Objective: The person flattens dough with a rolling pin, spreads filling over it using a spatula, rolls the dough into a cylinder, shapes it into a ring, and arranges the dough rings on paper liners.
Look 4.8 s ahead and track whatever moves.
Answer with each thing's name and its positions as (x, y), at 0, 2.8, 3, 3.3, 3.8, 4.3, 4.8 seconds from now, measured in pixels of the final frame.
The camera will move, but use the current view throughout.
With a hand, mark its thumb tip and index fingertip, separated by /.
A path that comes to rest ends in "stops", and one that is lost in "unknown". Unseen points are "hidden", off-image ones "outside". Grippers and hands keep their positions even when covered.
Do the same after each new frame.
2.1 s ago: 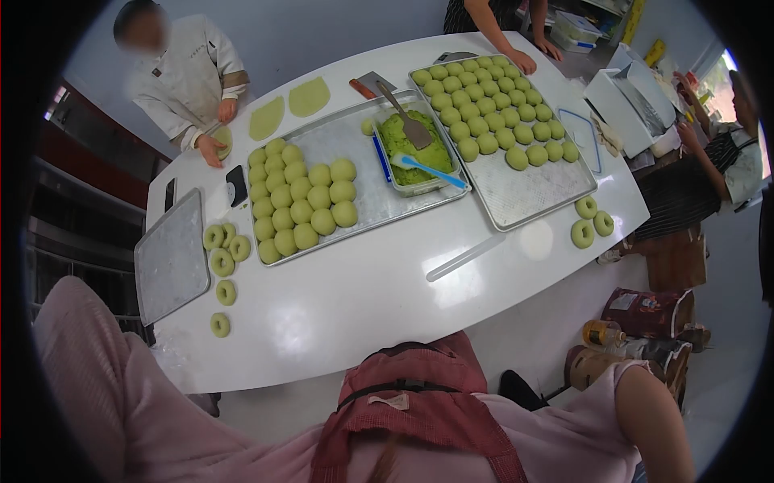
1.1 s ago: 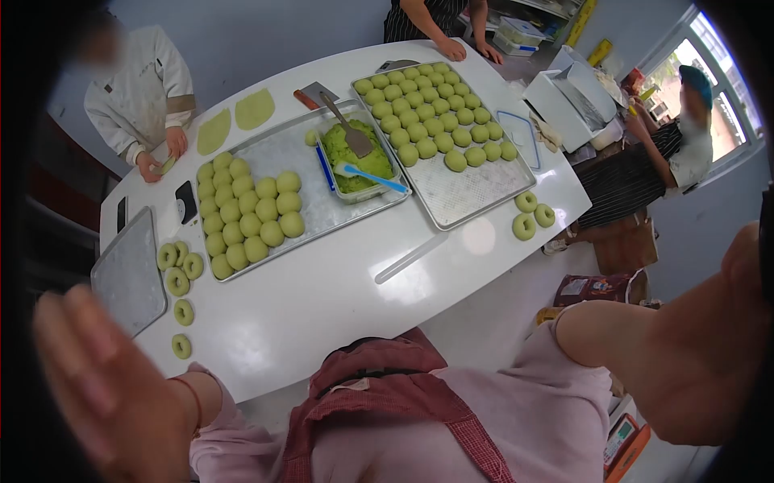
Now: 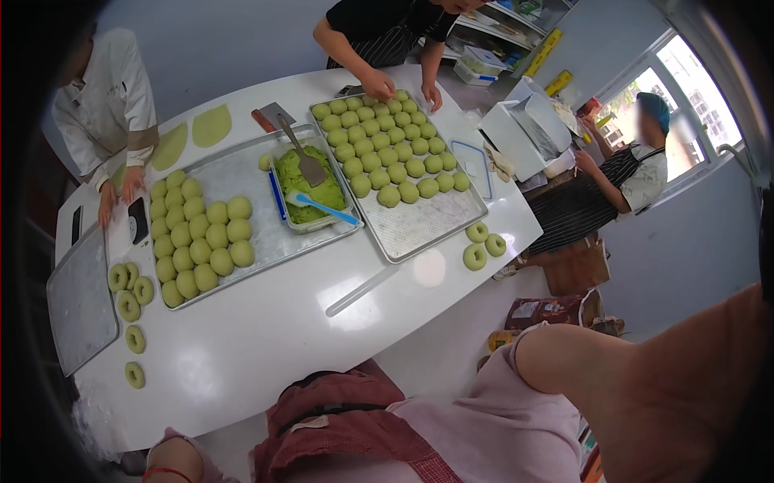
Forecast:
green dough piece: (242, 254) (242, 254) (242, 254) (242, 254) (242, 235) (271, 261) (285, 342)

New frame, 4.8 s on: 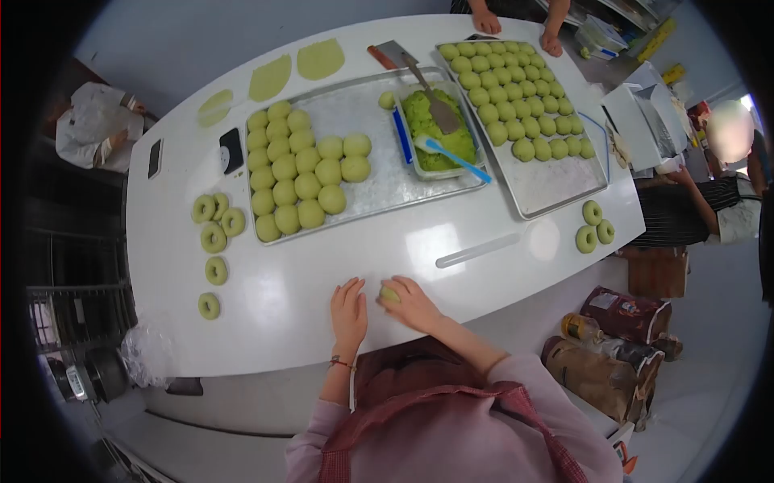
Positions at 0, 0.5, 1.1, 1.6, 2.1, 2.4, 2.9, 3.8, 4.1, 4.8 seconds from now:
translucent rolling pin: (478, 251) (478, 251) (478, 251) (467, 250) (395, 264) (405, 306) (400, 275) (412, 326) (410, 311) (403, 286)
left hand: (361, 295)/(361, 280) (409, 329)/(399, 302) (419, 329)/(404, 297) (429, 309)/(423, 282) (385, 268)/(363, 244) (396, 296)/(375, 267) (393, 273)/(369, 245) (397, 321)/(381, 291) (397, 309)/(380, 282) (388, 274)/(362, 251)
right hand: (390, 308)/(379, 296) (424, 318)/(415, 294) (422, 320)/(413, 298) (481, 262)/(477, 243) (403, 263)/(407, 233) (415, 295)/(421, 260) (411, 257)/(421, 220) (415, 319)/(419, 286) (416, 308)/(421, 274) (407, 262)/(416, 228)

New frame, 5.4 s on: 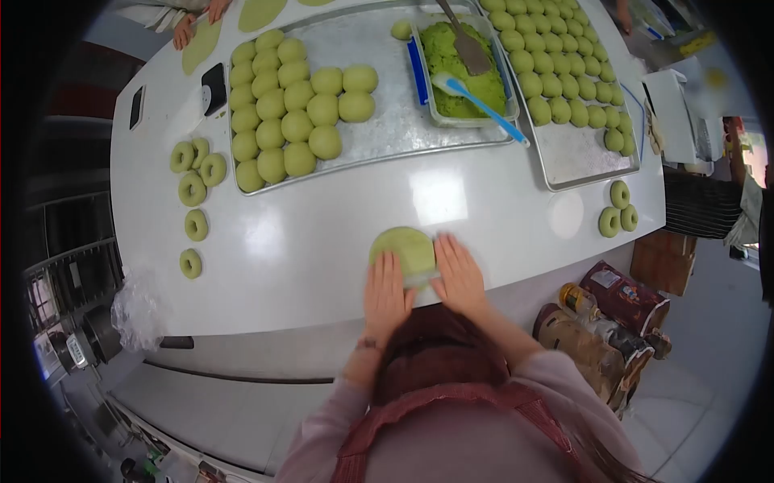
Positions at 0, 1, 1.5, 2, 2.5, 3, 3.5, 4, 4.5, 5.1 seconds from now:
green dough piece: (403, 256) (397, 263) (401, 257) (402, 257) (403, 262) (396, 252) (397, 252) (396, 252) (401, 249) (401, 240)
translucent rolling pin: (421, 279) (397, 259) (419, 280) (422, 294) (406, 263) (398, 231) (397, 239) (387, 189) (413, 235) (416, 205)
left hand: (411, 278)/(388, 247) (384, 250)/(358, 220) (409, 287)/(383, 258) (413, 296)/(392, 266) (396, 263)/(369, 234) (383, 229)/(362, 196) (380, 235)/(370, 205) (370, 207)/(373, 183) (398, 232)/(396, 198) (407, 177)/(406, 154)
right hand: (428, 268)/(438, 230) (407, 247)/(415, 208) (426, 261)/(424, 228) (430, 286)/(431, 250) (416, 256)/(423, 217) (409, 226)/(416, 188) (414, 222)/(409, 188) (412, 202)/(401, 185) (431, 233)/(446, 201) (433, 187)/(444, 172)

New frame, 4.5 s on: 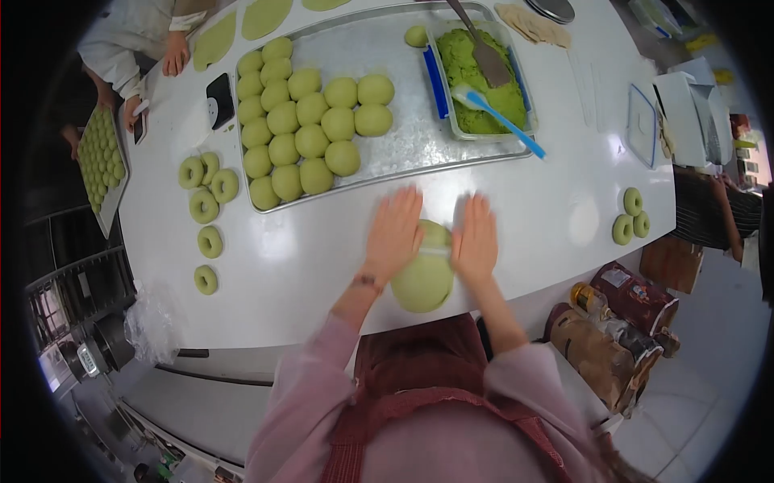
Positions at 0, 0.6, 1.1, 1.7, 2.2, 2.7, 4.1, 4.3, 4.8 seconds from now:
green dough piece: (423, 267) (424, 260) (420, 263) (415, 262) (410, 260) (410, 256) (417, 256) stops
translucent rolling pin: (434, 251) (436, 224) (414, 261) (417, 277) (397, 213) (405, 226) (418, 205) (420, 227) (415, 180)
left hand: (419, 248)/(417, 215) (427, 193)/(426, 170) (403, 278)/(395, 254) (404, 282)/(389, 255) (372, 199)/(357, 170) (381, 207)/(368, 180) (400, 172)/(394, 141) (403, 208)/(401, 178) (391, 231)/(386, 212)
right hand: (452, 248)/(466, 217) (453, 202)/(464, 188) (447, 272)/(433, 255) (425, 270)/(421, 236) (410, 184)/(402, 149) (417, 198)/(405, 166) (439, 174)/(441, 140) (435, 200)/(431, 171) (434, 224)/(437, 211)

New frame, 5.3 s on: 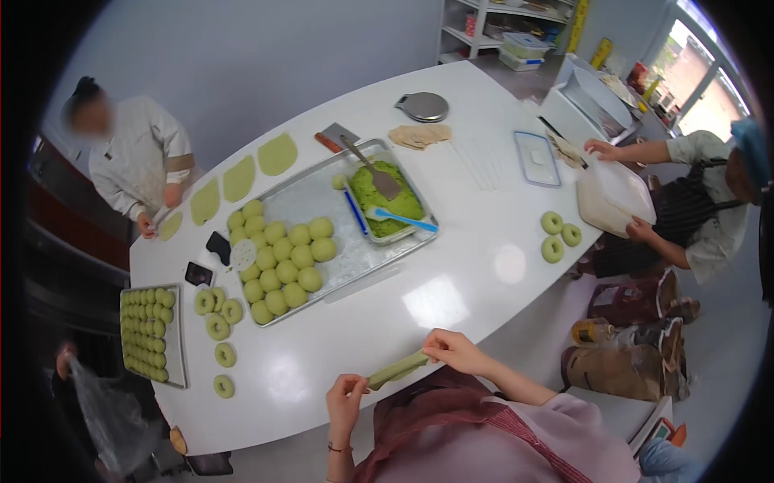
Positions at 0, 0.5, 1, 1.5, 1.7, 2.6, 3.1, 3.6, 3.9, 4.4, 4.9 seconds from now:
green dough piece: (397, 369) (374, 316) (390, 339) stops
blue-handled spatula: (402, 219) (402, 219) (402, 219) (402, 219) (402, 219) (402, 219) (396, 207) (392, 215) (385, 222) (404, 243) (408, 347)
left hand: (361, 377)/(359, 376) (368, 358)/(367, 352) (401, 391)/(386, 370) (402, 403)/(390, 386) (413, 391)/(408, 387) (381, 379)/(370, 370) (403, 317)/(384, 294) (363, 222)/(346, 210) (363, 222)/(347, 209) (354, 307)/(334, 289) (342, 360)/(325, 343)
right hand: (421, 347)/(422, 347) (409, 340)/(405, 335) (428, 372)/(416, 357) (439, 383)/(431, 366) (418, 388)/(408, 368) (440, 329)/(440, 317) (409, 212)/(397, 201) (398, 216)/(382, 202) (382, 217)/(373, 210) (401, 245)/(393, 234) (423, 362)/(402, 346)

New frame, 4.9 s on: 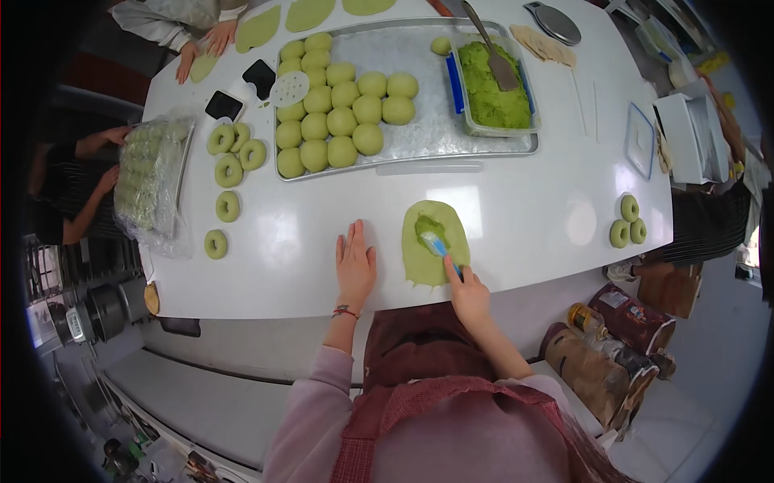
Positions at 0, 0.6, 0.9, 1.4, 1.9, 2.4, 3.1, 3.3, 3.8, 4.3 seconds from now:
blue-handled spatula: (450, 261) (454, 272) (436, 279) (442, 286) (443, 269) (465, 263) (451, 241) (440, 216) (455, 212) (454, 237)
right hand: (460, 284)/(447, 257) (458, 291)/(450, 263) (444, 300)/(432, 275) (453, 302)/(435, 275) (461, 290)/(446, 266) (474, 284)/(463, 261) (475, 256)/(451, 237) (465, 224)/(434, 213) (476, 223)/(449, 209) (473, 253)/(452, 232)

